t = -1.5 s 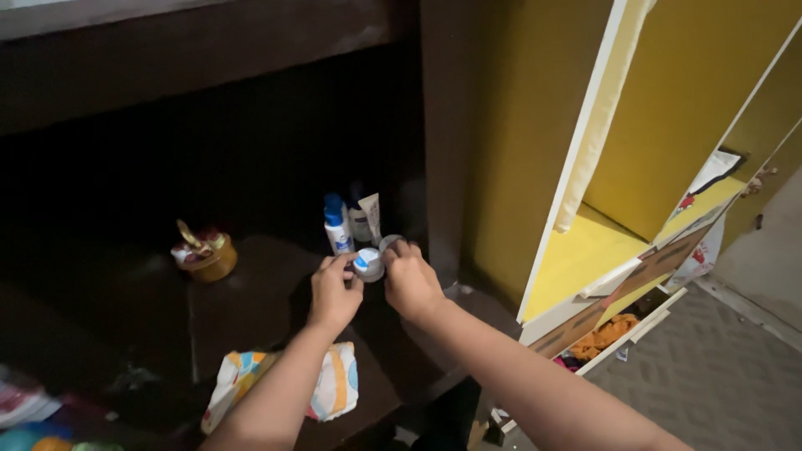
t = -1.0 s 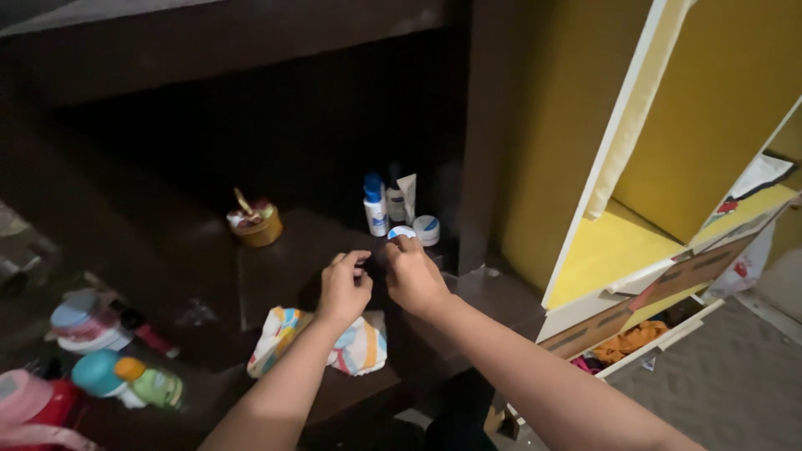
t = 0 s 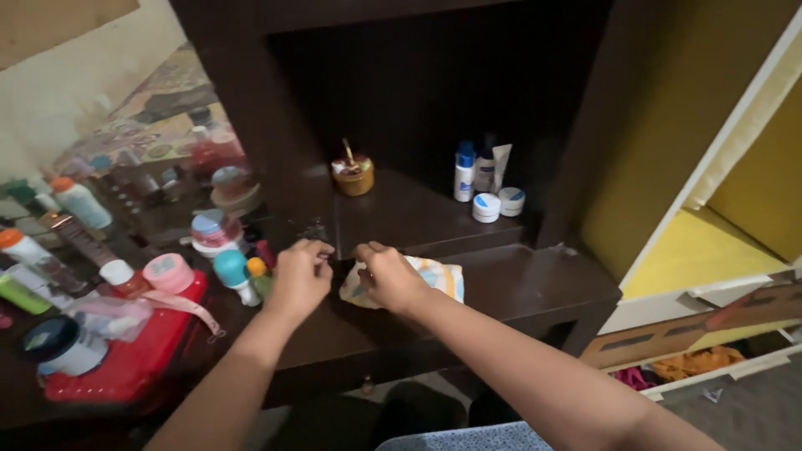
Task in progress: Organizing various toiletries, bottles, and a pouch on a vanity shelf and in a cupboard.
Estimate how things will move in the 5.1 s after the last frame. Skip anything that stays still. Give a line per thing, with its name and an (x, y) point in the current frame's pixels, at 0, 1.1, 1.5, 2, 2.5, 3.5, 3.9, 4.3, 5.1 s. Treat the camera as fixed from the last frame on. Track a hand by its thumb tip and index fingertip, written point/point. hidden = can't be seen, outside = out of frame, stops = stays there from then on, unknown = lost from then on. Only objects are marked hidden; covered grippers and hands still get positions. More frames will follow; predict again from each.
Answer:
green bottle with orange cap: (261, 278) (327, 292) (357, 282) (395, 262) (414, 251) (491, 234) (529, 241) (515, 222) (465, 204)
left hand: (323, 264)/(331, 249) (292, 267)/(304, 252) (326, 253)/(342, 240) (375, 238)/(391, 222) (404, 230)/(414, 203) (482, 252)/(478, 236) (519, 258)/(515, 242) (505, 238)/(500, 219) (457, 220)/(453, 209)
right hand: (365, 276)/(355, 258) (320, 292)/(317, 267) (350, 283)/(352, 262) (396, 268)/(394, 249) (420, 257)/(414, 236) (494, 239)/(496, 219) (530, 247)/(535, 229) (526, 232)/(525, 217) (498, 236)/(493, 213)

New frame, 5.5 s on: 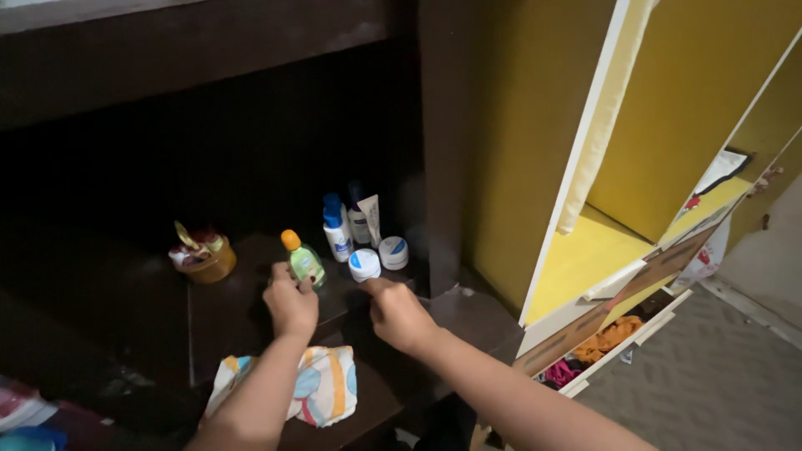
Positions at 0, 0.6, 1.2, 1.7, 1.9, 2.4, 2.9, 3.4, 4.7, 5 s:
green bottle with orange cap: (303, 261) (300, 245) (307, 225) (306, 223) (312, 226) stops
roll-on deodorant with teal cap: (28, 442) (28, 442) (28, 442) (28, 442) (28, 442) (28, 442) (28, 442) (28, 442) outside (163, 426)
left hand: (307, 279)/(295, 269) (304, 263)/(292, 252) (311, 244)/(298, 232) (311, 246)/(297, 232) (309, 254)/(294, 238) (297, 319)/(293, 297) (239, 382)/(244, 362) (115, 438)/(120, 423) outside/(53, 449) (140, 435)/(108, 434)
right hand: (378, 308)/(362, 285) (346, 313)/(331, 298) (342, 315)/(327, 299) (339, 315)/(326, 301) (340, 315)/(327, 301) (337, 323)/(323, 304) (276, 387)/(252, 364) (194, 449)/(155, 431) outside outside/(170, 421)

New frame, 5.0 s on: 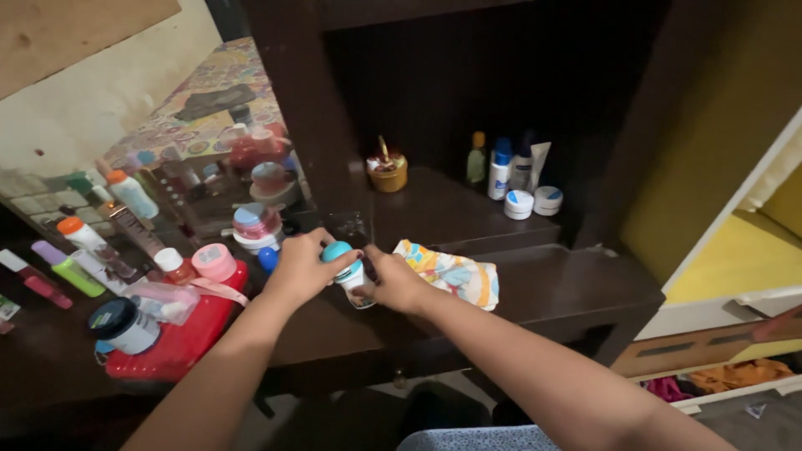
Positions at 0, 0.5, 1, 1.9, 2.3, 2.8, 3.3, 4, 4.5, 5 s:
roll-on deodorant with teal cap: (347, 272) (408, 252) (446, 234) (442, 205) (427, 196) (402, 190) (381, 187) stops
left hand: (356, 256)/(333, 251) (422, 242)/(396, 232) (457, 235)/(433, 204) (431, 238)/(429, 220) (429, 234)/(426, 212) (422, 230)/(406, 202) (421, 232)/(387, 202) (419, 237)/(416, 206) (397, 249)/(400, 223) (379, 255)/(385, 238)
right hand: (355, 293)/(363, 262) (421, 268)/(420, 242) (455, 252)/(456, 226) (446, 218)/(452, 201) (432, 214)/(437, 196) (416, 207)/(413, 195) (408, 213)/(392, 193) (425, 223)/(410, 204) (413, 245)/(407, 230) (393, 255)/(393, 242)

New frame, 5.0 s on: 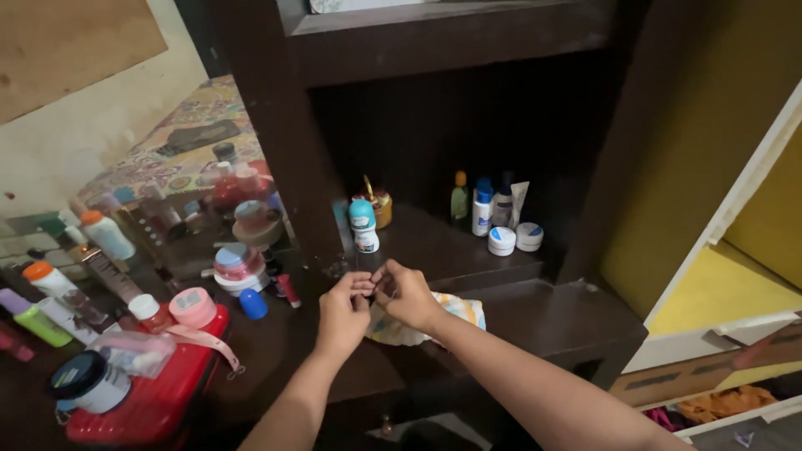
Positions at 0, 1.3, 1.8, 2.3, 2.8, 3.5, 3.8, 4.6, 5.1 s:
left hand: (362, 294)/(369, 276) (250, 314)/(255, 294) (233, 305)/(237, 280) (219, 291)/(226, 266) (152, 315)/(162, 289) (199, 257)/(211, 236) (216, 244)/(225, 223) (254, 262)/(264, 243) (241, 256)/(243, 244)
right hand: (377, 294)/(377, 280) (267, 324)/(252, 303) (254, 304)/(236, 287) (242, 289)/(224, 272) (161, 317)/(157, 302) (216, 263)/(199, 249) (228, 239)/(214, 229) (277, 251)/(275, 248) (261, 243)/(252, 232)

